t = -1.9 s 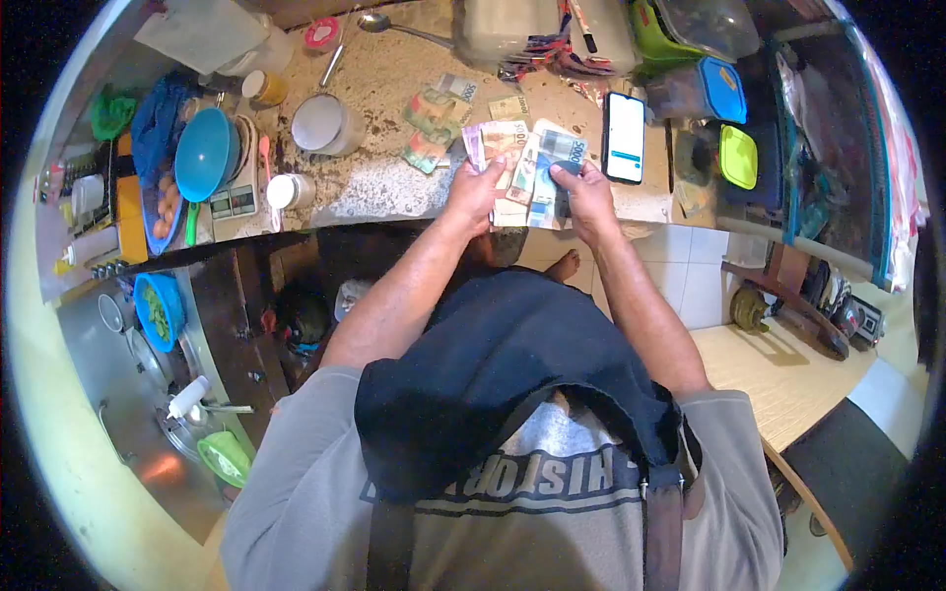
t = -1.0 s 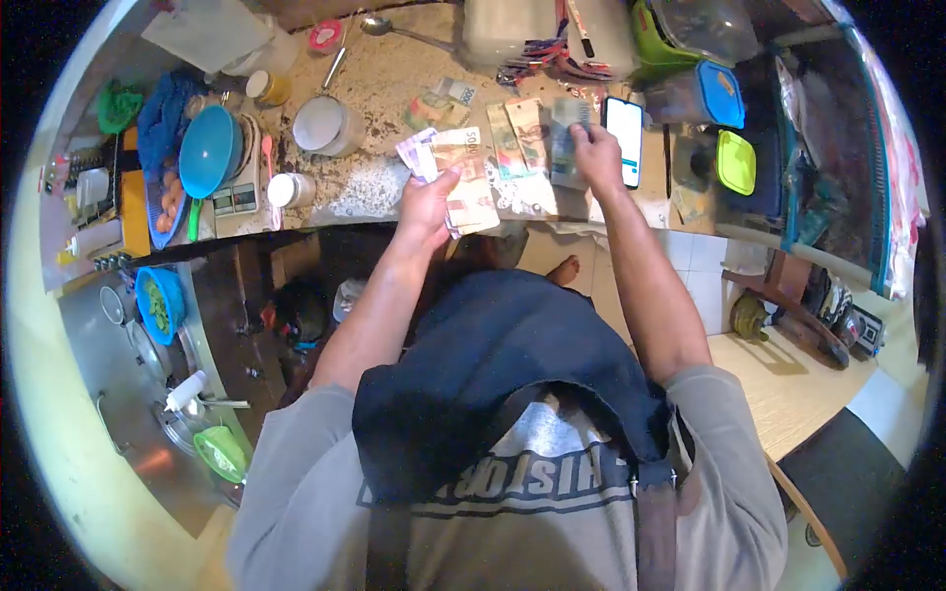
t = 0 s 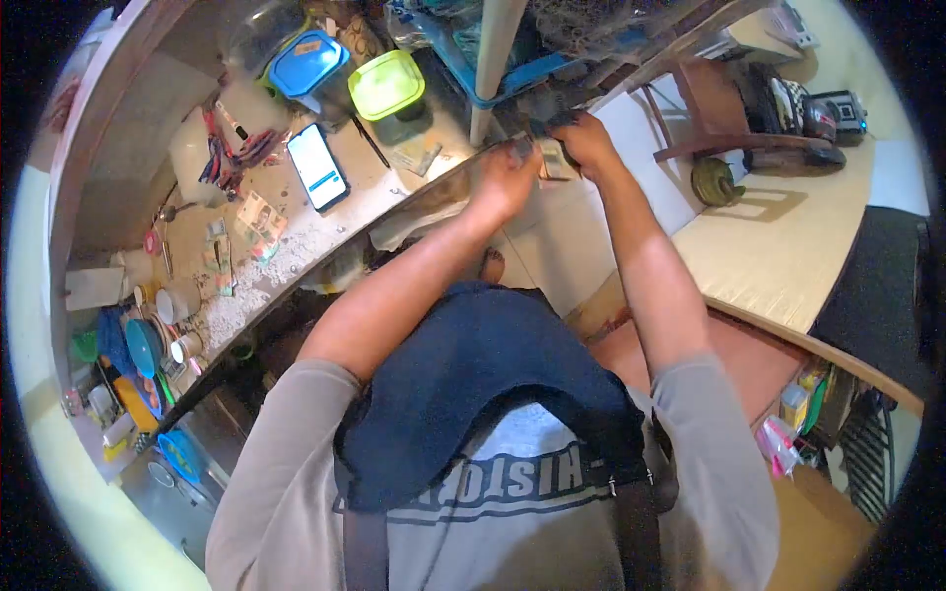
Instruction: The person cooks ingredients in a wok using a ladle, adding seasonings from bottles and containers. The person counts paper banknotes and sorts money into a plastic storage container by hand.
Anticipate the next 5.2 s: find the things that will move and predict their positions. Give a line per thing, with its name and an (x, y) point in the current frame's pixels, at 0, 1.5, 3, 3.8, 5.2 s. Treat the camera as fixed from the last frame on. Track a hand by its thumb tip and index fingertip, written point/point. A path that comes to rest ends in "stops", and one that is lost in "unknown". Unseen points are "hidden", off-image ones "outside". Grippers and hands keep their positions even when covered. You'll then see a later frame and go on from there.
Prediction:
clear plastic money drawer: hidden (547, 117) (523, 104) (533, 119) (534, 118)
left hand: (537, 154)/(526, 163) (523, 193)/(521, 171) (548, 105)/(527, 90) (433, 156)/(407, 145) (265, 236)/(262, 233)
right hand: (542, 121)/(548, 114) (568, 146)/(559, 158) (535, 104)/(530, 110) (547, 110)/(568, 106) (530, 88)/(537, 78)

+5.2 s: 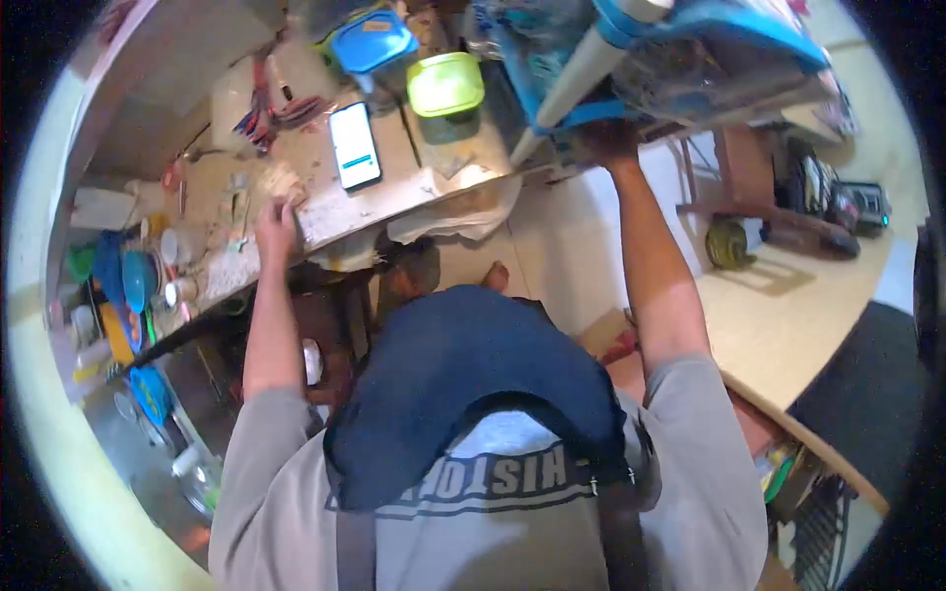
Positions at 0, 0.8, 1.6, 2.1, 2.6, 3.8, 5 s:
orange and green banknote bundle: (281, 183) (286, 192) (358, 197) (469, 257) (478, 252) (540, 180) (513, 202)
clear plastic money drawer: (576, 151) (575, 154) (583, 149) hidden hidden hidden (565, 170)
dark blue plastic storage box: hidden hidden hidden hidden hidden (593, 149) (580, 128)
left hand: (288, 202)/(285, 198) (299, 180)/(278, 191) (367, 185)/(340, 155) (481, 260)/(479, 241) (500, 244)/(507, 219) (577, 194)/(552, 158) (519, 192)/(543, 190)
right hand: (580, 120)/(589, 112) (583, 131)/(586, 124) (624, 147)/(619, 150) (566, 114)/(574, 102) (555, 104)/(562, 94) (610, 180)/(650, 150) (576, 146)/(572, 149)

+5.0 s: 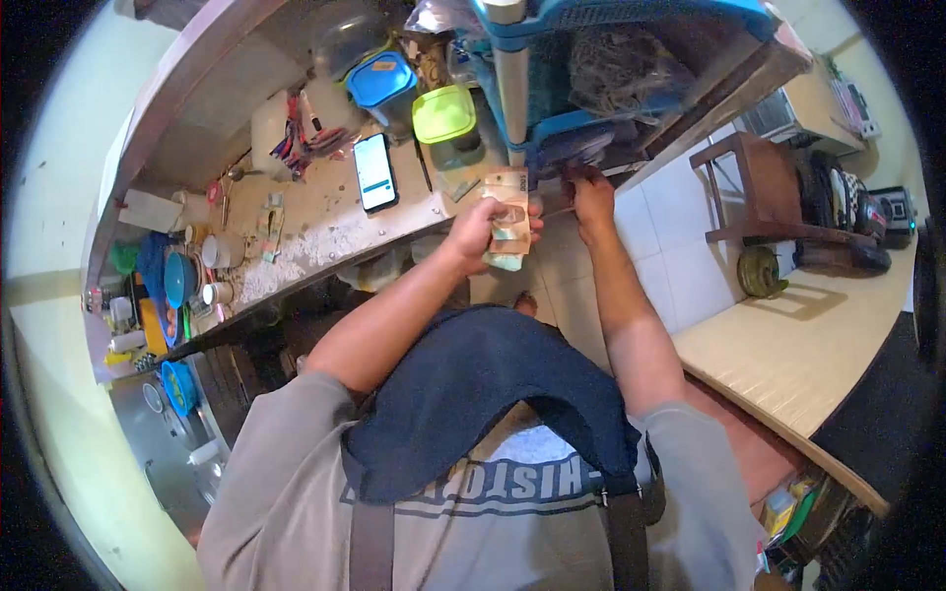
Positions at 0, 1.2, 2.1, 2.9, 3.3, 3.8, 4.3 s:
orange and green banknote bundle: (507, 219) (333, 202) stops
clear plastic money drawer: (562, 189) hidden (582, 193) (588, 193) (599, 189) (584, 196) (579, 196)
left hand: (508, 207)/(533, 206) (331, 199)/(326, 192) (326, 198)/(321, 192) (324, 204)/(313, 197) (324, 203)/(320, 198) stops
right hand: (570, 165)/(568, 168) (571, 159)/(563, 160) (569, 176)/(574, 162) (573, 168)/(575, 161) (585, 167)/(586, 147) (597, 184)/(594, 171) (591, 183)/(601, 165)

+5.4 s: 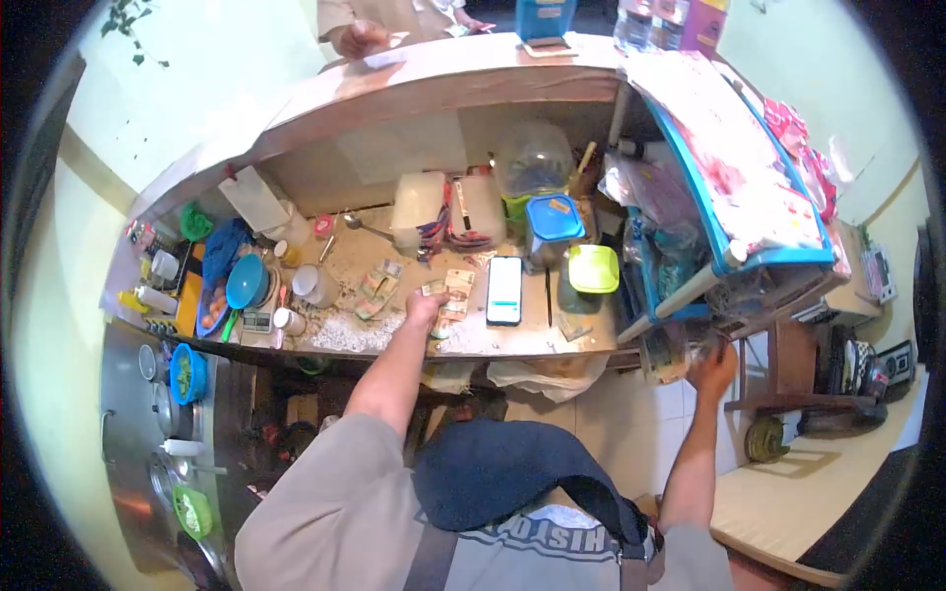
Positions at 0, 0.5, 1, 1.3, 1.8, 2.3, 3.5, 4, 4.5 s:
orange and green banknote bundle: (455, 297) (455, 289) (452, 296) (449, 301) (444, 305) (581, 351) (459, 276) (446, 278) (579, 355)
folded orange banknotes: hidden (616, 399) (675, 395) (667, 375) hidden hidden hidden hidden hidden
left hand: (451, 292)/(442, 281) (445, 289)/(424, 280) (444, 291)/(424, 276) (443, 292)/(438, 281) (447, 297)/(445, 283) (577, 346)/(574, 326) (463, 281)/(460, 278) (449, 277)/(449, 266) (588, 354)/(593, 343)
right hand: (711, 346)/(721, 335) (621, 395)/(634, 368) (686, 389)/(710, 371) (682, 348)/(690, 333) (668, 359)/(672, 355) (669, 355)/(672, 347) (677, 318)/(671, 323) (692, 352)/(698, 343) (668, 338)/(661, 321)

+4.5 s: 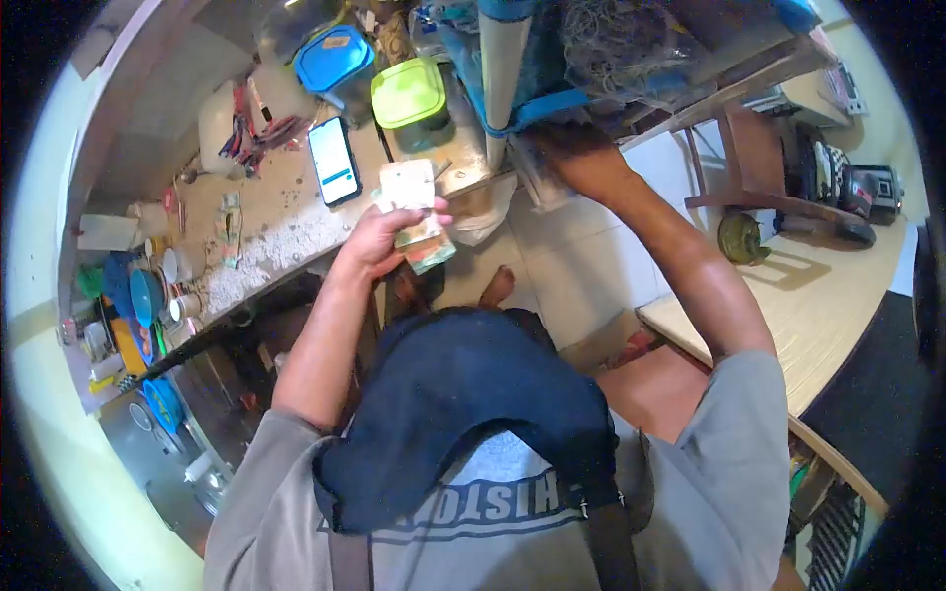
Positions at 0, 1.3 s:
orange and green banknote bundle: (414, 214) (501, 216)
left hand: (422, 209)/(434, 189) (517, 202)/(523, 201)
right hand: (552, 147)/(533, 127) (566, 128)/(583, 113)

